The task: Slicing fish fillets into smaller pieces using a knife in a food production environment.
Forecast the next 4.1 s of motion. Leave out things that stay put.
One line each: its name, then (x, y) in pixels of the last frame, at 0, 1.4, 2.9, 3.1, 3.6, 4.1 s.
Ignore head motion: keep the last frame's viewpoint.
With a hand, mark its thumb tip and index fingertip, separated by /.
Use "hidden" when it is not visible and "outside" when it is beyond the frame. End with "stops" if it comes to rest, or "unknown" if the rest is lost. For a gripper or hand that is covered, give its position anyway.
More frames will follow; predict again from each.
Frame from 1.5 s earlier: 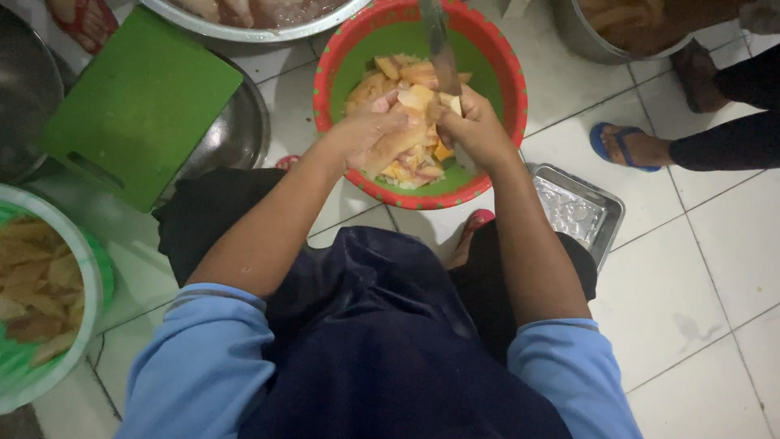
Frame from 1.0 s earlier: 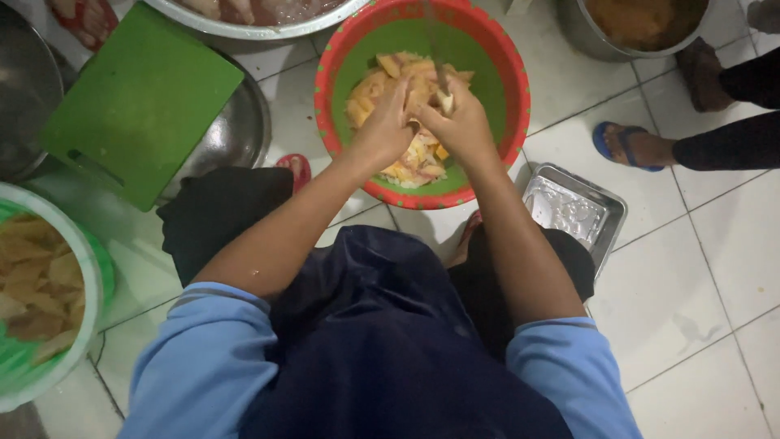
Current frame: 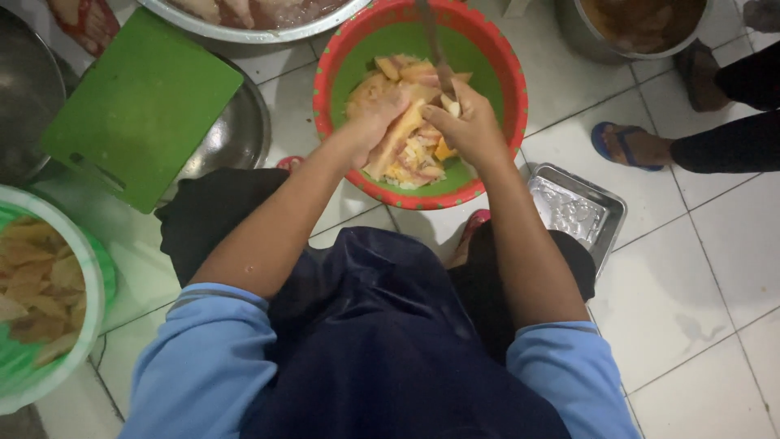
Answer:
knife with cream handle: (444, 73) hidden (440, 87) (429, 101) (480, 101) (477, 125)
pale pink-orange fish fillet strip: (397, 132) (368, 127) (405, 120) (399, 131) (363, 138) hidden
left hand: (411, 93)/(424, 95) (388, 101)/(382, 102) (414, 127)/(425, 122) (418, 126)/(425, 118) (377, 118)/(381, 103) (414, 112)/(409, 91)
right hand: (427, 110)/(423, 84) (435, 140)/(442, 125) (428, 114)/(434, 113) (429, 130)/(425, 114) (482, 119)/(478, 102) (481, 109)/(470, 109)

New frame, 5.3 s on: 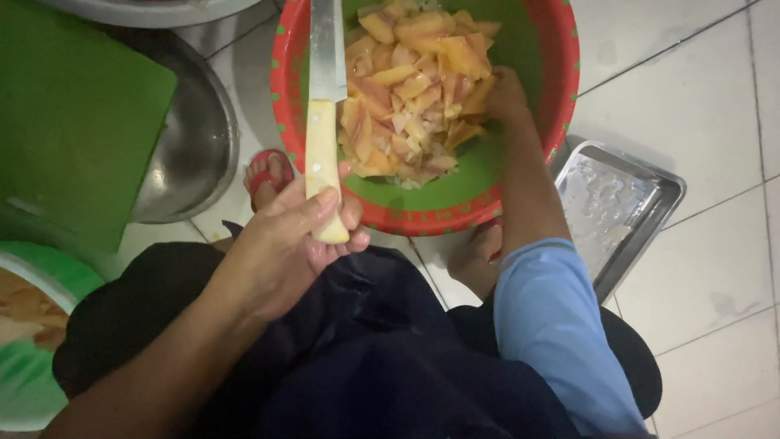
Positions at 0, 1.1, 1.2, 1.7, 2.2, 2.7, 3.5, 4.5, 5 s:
knife with cream handle: (324, 104) (344, 98) (360, 94) (378, 162) (391, 207) stops
orange fish fillet piece: (478, 96) (486, 117) (494, 143) (450, 206) (394, 203) (393, 199) (400, 184) (401, 188) (406, 169)
translucent white ice piece: hidden (508, 169) (515, 191) (471, 237) (420, 218) (441, 203) (453, 193) (447, 172) hidden
left hand: (336, 191)/(351, 178) (376, 190)/(364, 143) (374, 179)/(369, 140) (354, 171)/(326, 135) (404, 230)/(403, 179) (398, 216)/(408, 197) (420, 198)/(417, 141) (403, 203)/(390, 197) (402, 188)/(393, 181)
right hand: (478, 85)/(493, 70) (489, 153)/(488, 109) (500, 169)/(496, 144) (449, 229)/(452, 178) (390, 239)/(415, 182) (404, 208)/(413, 176) (418, 207)/(415, 145) (436, 184)/(413, 163) (422, 155)/(419, 142)

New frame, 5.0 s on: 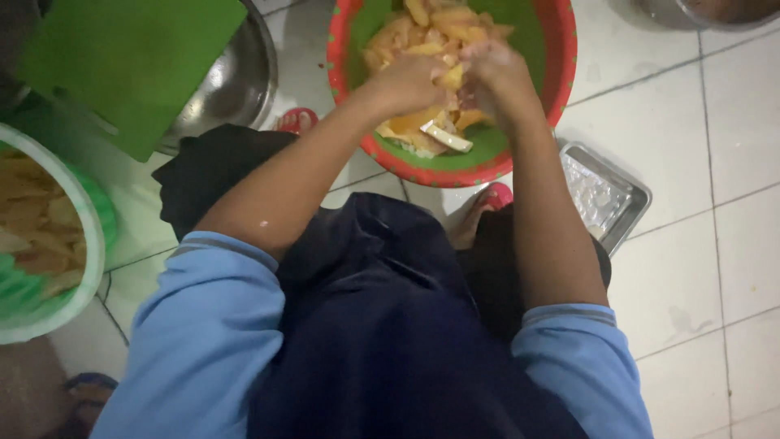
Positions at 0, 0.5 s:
left hand: (446, 93)/(437, 91) (405, 15)/(392, 13)

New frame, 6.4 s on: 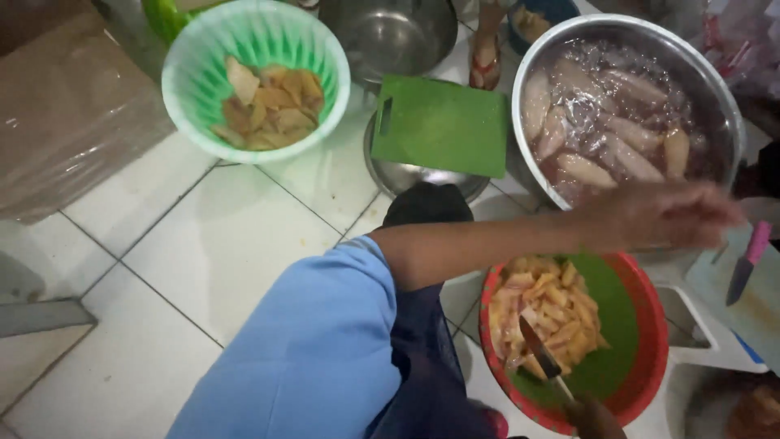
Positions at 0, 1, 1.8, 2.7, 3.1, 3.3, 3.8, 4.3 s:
knife with cream handle: (548, 363) (537, 335) (537, 339) (536, 338) (536, 337) (537, 339) (543, 340) (543, 353)
left hand: (710, 228)/(732, 214) (553, 281)/(564, 286) (555, 279)/(574, 278) (553, 277)/(580, 284) (553, 281)/(561, 279) (559, 276)/(574, 278) (625, 178)/(596, 111) (639, 139)/(630, 118)
right hand: (574, 426)/(566, 414) (551, 363)/(553, 365) (581, 386)/(538, 351) (580, 382)/(541, 353) (581, 381)/(536, 352) (569, 379)/(539, 348) (553, 361)/(556, 375) (551, 366)/(554, 380)

